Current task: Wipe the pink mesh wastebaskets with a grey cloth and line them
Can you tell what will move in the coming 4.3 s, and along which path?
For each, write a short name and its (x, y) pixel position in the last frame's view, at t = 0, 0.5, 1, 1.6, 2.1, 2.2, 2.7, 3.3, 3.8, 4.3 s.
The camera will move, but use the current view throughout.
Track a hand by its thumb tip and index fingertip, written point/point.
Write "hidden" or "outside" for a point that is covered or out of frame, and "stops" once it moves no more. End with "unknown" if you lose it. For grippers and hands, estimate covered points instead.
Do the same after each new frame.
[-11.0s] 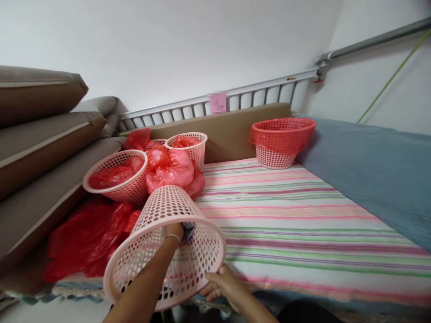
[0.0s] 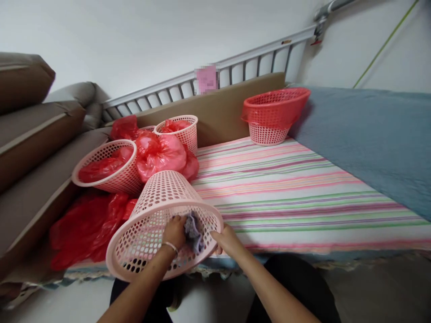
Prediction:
grey cloth: (194, 231) (191, 221) (190, 216) (192, 229) (187, 217) (193, 227) (190, 226) (193, 228) (190, 224) (188, 221)
left hand: (185, 230)/(188, 223) (186, 215)/(188, 209) (185, 206)/(183, 201) (181, 224)/(186, 215) (187, 209)/(184, 204) (188, 231)/(188, 221) (186, 214)/(186, 208) (185, 227)/(187, 220) unknown
right hand: (212, 233)/(210, 234) (213, 236)/(212, 241) (204, 240)/(204, 246) (215, 238)/(213, 242) (202, 247)/(199, 247) (204, 246)/(200, 247) stops

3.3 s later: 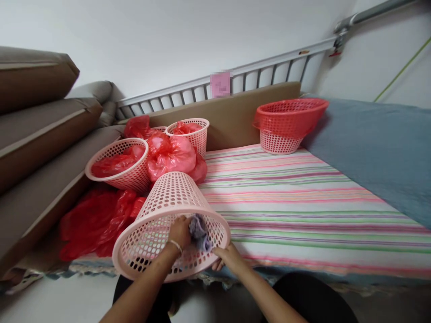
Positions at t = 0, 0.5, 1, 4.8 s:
grey cloth: (199, 231) (197, 228) (194, 224) hidden
right hand: (213, 251)/(211, 253) (213, 253)/(209, 253) (212, 251)/(209, 252) (220, 242)/(219, 249)

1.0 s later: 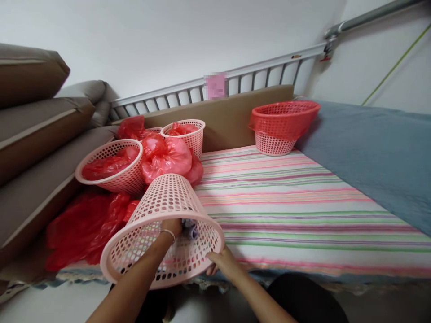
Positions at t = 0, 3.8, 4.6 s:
pink mesh wastebasket: (165, 231) (174, 228) (217, 222)
grey cloth: (190, 228) hidden (208, 215)
right hand: (208, 256)/(205, 257) (216, 246)/(215, 254) (211, 282)/(209, 269)

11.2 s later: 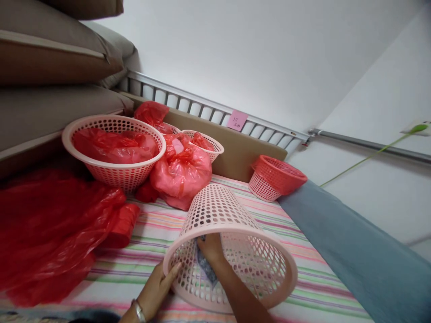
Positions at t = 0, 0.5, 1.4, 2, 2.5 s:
grey cloth: (204, 258) (195, 260) (204, 246) (185, 276) (198, 250)
left hand: (181, 262)/(186, 251) (181, 255)/(183, 239) (190, 266)/(194, 261) (177, 254)/(181, 240) (184, 260)/(187, 255)
right hand: (201, 237)/(200, 222) (196, 238)/(196, 222) (206, 221)/(205, 216) (195, 301)/(188, 268) (202, 225)/(202, 218)

